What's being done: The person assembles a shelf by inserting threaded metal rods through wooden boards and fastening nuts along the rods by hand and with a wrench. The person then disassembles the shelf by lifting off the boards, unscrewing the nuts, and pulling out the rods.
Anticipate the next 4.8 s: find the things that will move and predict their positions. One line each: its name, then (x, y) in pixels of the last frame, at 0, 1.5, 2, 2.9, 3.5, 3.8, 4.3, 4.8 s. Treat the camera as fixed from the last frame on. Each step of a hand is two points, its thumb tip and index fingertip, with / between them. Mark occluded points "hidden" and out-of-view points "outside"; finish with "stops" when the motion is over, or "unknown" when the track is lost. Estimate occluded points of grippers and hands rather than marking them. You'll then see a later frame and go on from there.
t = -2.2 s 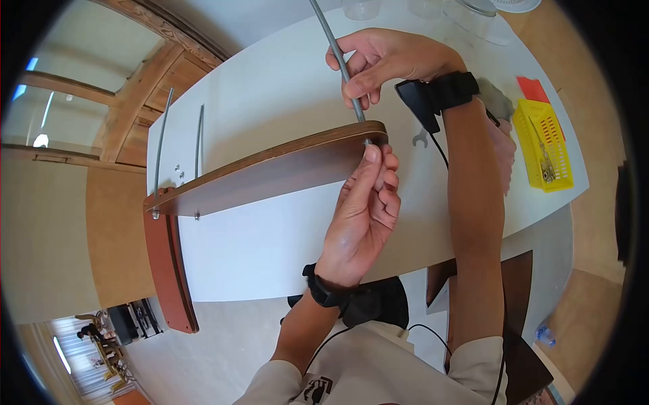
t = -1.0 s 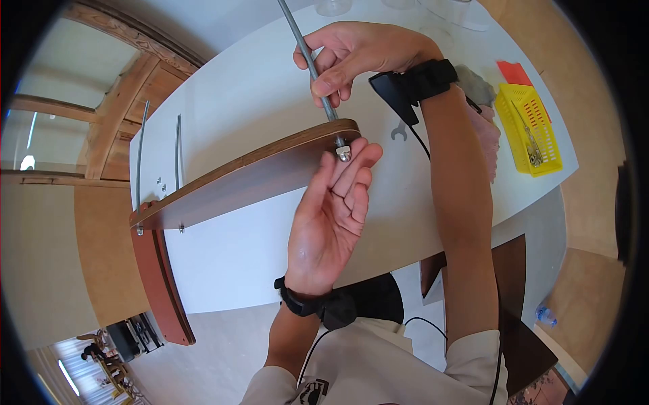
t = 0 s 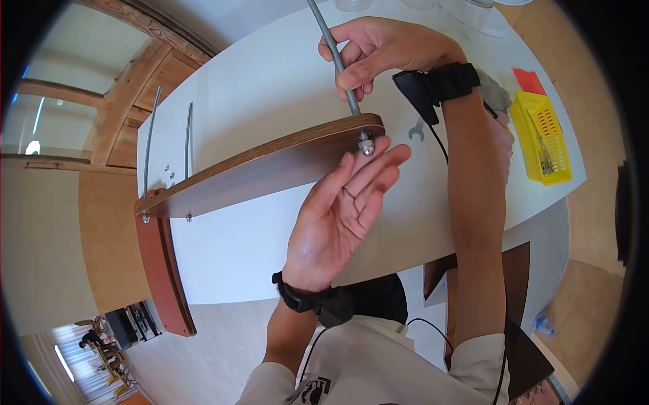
left hand: (330, 156)/(377, 139) (234, 190)/(316, 156) (336, 144)/(378, 133) (334, 148)/(371, 134) (345, 148)/(377, 130) (344, 146)/(376, 129) (345, 147)/(379, 130) (344, 143)/(380, 137)
right hand: (339, 83)/(329, 65) (345, 87)/(330, 72) (339, 85)/(330, 66) (337, 90)/(332, 72) (331, 85)/(334, 78) (319, 63)/(340, 77) stops

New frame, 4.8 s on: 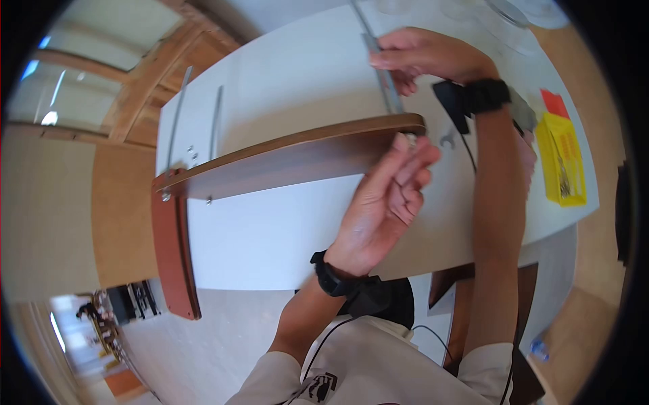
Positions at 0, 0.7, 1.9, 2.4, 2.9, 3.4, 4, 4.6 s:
red-brown wooden board with threaded rods: (289, 158) (254, 185) (294, 167) (279, 178) (288, 171) (239, 193) (241, 196) (236, 201)
small silver wrench: (448, 138) (448, 138) (448, 138) (448, 138) (448, 138) (448, 138) (331, 158) (248, 180)
silver cap nut: (410, 141) (398, 174) hidden hidden hidden hidden hidden hidden
left hand: (385, 139)/(418, 138) (299, 159)/(356, 156) (237, 272)/(251, 265) (209, 224)/(211, 209) (202, 220)/(207, 209) (181, 169)/(185, 161) (196, 170)/(201, 158) (194, 168)/(202, 159)
right hand: (369, 59)/(387, 76) (371, 73)/(380, 74) (431, 136)/(434, 135) (427, 154)/(429, 146) (459, 152)/(438, 131) (410, 272)/(416, 237) (332, 267)/(322, 255) (210, 205)/(206, 203)

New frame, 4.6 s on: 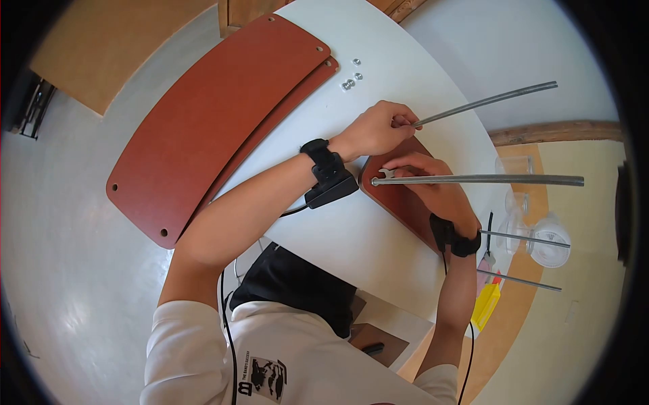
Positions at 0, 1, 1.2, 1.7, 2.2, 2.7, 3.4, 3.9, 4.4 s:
small silver wrench: (393, 172) (387, 171) (389, 183) (398, 177) (384, 168) (387, 180) (389, 176) (386, 179) (391, 196)
right hand: (399, 175)/(390, 165) (392, 166)/(388, 166) (392, 189)/(389, 185) (412, 179)/(405, 172) (393, 161)/(387, 162) (398, 184)/(393, 175) (404, 173)/(396, 171) (400, 178)/(394, 173) (400, 207)/(397, 190)

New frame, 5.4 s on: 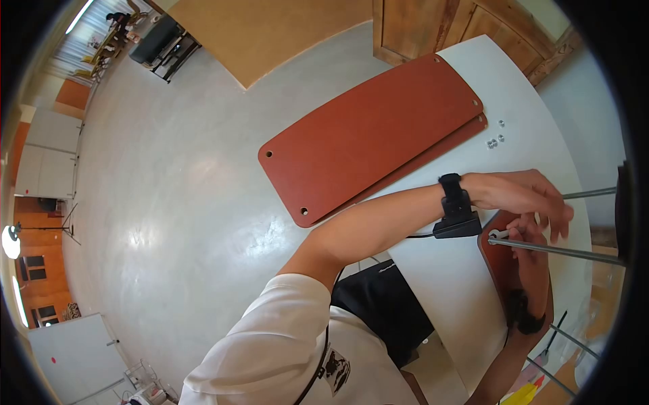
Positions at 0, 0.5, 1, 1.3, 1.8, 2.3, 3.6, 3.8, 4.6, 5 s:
red-brown wooden board with threaded rods: (512, 275) (512, 275) (512, 275) (512, 275) (536, 282) (542, 303) (547, 362) (547, 362) (548, 356) (553, 323)
small silver wrench: (504, 234) (504, 232) (502, 240) (502, 242) (516, 250) (527, 359) (534, 352) (530, 354) (530, 354) (531, 364)
left hand: (564, 224)/(555, 235) (551, 251)/(558, 254) (552, 250)/(553, 252) (552, 252)/(555, 253) (555, 253)/(552, 256) (553, 247)/(544, 240) (542, 367)/(543, 367) stops
right hand: (514, 231)/(512, 228) (520, 233)/(516, 233) (510, 243)/(508, 238) (508, 244)/(507, 239) (524, 255)/(524, 249) (526, 363)/(530, 359) (541, 351)/(535, 346) (541, 351)/(535, 347) (538, 351)/(533, 350) (535, 355)/(537, 346)

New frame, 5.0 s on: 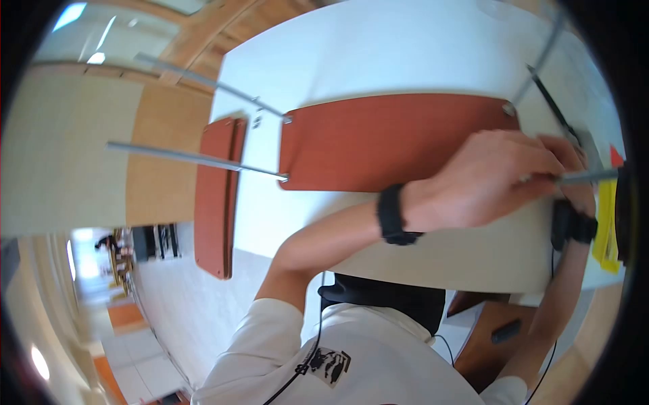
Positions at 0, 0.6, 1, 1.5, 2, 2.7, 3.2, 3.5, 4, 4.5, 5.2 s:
red-brown wooden board with threaded rods: (396, 140) (467, 152) (476, 156) (467, 152) (455, 143) (442, 137) stops
small silver wrench: (553, 176) (527, 174) (532, 170) (529, 201) (534, 170) (527, 167) (521, 165) (524, 167) (530, 176) (532, 175) (517, 169)
left hand: (542, 179)/(554, 168) (535, 170)/(550, 163) (537, 174)/(546, 177) (534, 175)/(544, 176) (540, 166)/(556, 158) stops
right hand: (537, 162)/(534, 148) (533, 167)/(528, 165) (529, 172)/(522, 160) (529, 204)/(523, 185) (540, 160)/(534, 160) (539, 134)/(529, 126) (534, 143)/(523, 135) (535, 155)/(527, 149) (539, 171)/(535, 176) (539, 158)/(530, 153) (530, 149)/(520, 134)

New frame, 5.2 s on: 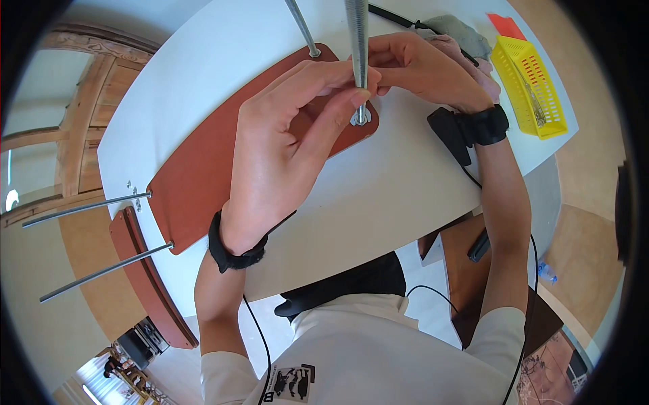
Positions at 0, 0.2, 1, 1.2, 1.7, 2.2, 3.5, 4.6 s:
small silver wrench: (362, 109) (365, 108) (379, 102) (375, 96) (372, 90) (375, 97) (367, 110) (368, 111)
left hand: (349, 98)/(362, 81) (346, 99)/(359, 80) (351, 104)/(359, 86) (357, 110)/(364, 88) (358, 109)/(365, 84) (361, 108)/(363, 86) (359, 105)/(363, 82) (360, 103)/(362, 84)
right hand: (364, 80)/(346, 71) (366, 81)/(360, 82) (376, 93)/(379, 97) (373, 94)/(374, 100) (362, 89)/(358, 88) (368, 103)/(374, 95) (363, 82)/(344, 71) (368, 83)/(361, 78)

